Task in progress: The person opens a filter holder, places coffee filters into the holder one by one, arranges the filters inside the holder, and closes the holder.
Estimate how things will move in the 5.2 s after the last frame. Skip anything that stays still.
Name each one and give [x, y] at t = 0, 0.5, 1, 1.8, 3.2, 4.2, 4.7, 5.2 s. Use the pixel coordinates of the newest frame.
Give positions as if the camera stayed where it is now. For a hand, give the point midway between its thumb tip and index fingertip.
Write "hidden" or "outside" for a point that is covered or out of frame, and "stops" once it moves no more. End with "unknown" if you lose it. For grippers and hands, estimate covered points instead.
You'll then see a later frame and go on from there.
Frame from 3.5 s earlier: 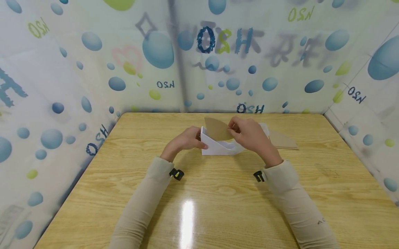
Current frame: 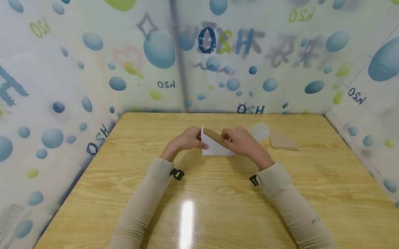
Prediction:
right hand: [218, 141] [218, 142] [217, 145] [217, 146] [215, 145] [217, 140] [224, 131] [238, 121]

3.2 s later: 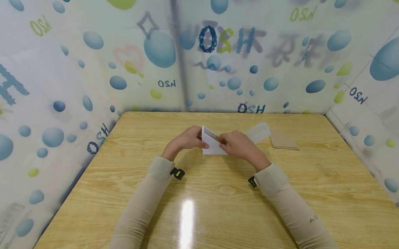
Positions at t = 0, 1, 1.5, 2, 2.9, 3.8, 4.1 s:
right hand: [216, 145] [217, 139] [224, 131] [239, 121] [255, 114] [263, 111] [267, 111]

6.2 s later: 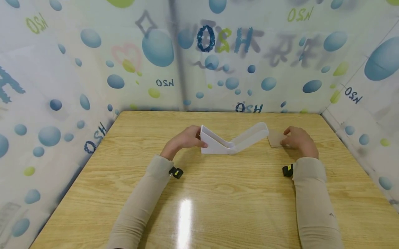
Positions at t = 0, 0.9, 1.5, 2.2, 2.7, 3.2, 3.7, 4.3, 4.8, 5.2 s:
right hand: [281, 138] [281, 138] [281, 139] [280, 138] [279, 141] [281, 142] [281, 143] [281, 145] [281, 145] [289, 141]

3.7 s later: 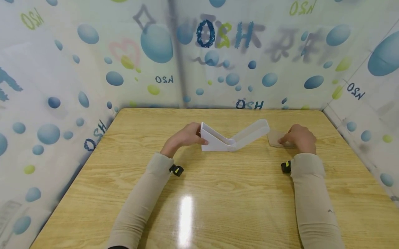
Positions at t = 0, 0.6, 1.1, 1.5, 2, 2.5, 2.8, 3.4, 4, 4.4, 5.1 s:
brown paper coffee filter: [277, 138] [278, 138] [278, 138] [279, 136] [280, 126] [280, 117] [280, 113] [282, 104] [275, 102] [271, 101] [268, 100]
right hand: [282, 140] [282, 142] [282, 142] [290, 138] [290, 132] [289, 126] [289, 115] [291, 106] [285, 103] [282, 103] [278, 101]

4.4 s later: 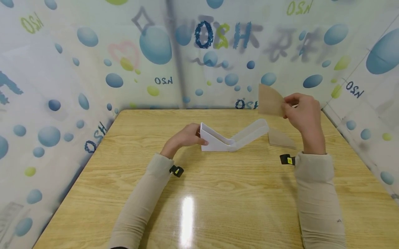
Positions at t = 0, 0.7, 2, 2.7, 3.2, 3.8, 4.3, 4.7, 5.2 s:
brown paper coffee filter: [270, 101] [266, 100] [256, 102] [252, 103] [248, 104] [239, 108] [231, 115] [226, 118] [221, 123]
right hand: [281, 102] [277, 100] [268, 101] [263, 102] [258, 104] [250, 108] [241, 115] [236, 119] [231, 122]

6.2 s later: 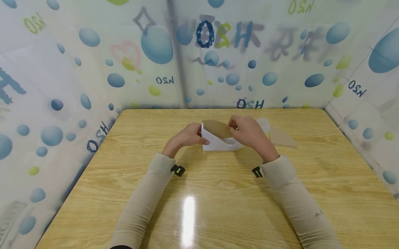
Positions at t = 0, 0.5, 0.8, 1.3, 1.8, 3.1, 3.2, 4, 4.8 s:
right hand: [226, 128] [224, 131] [224, 132] [223, 133] [221, 136] [221, 139] stops

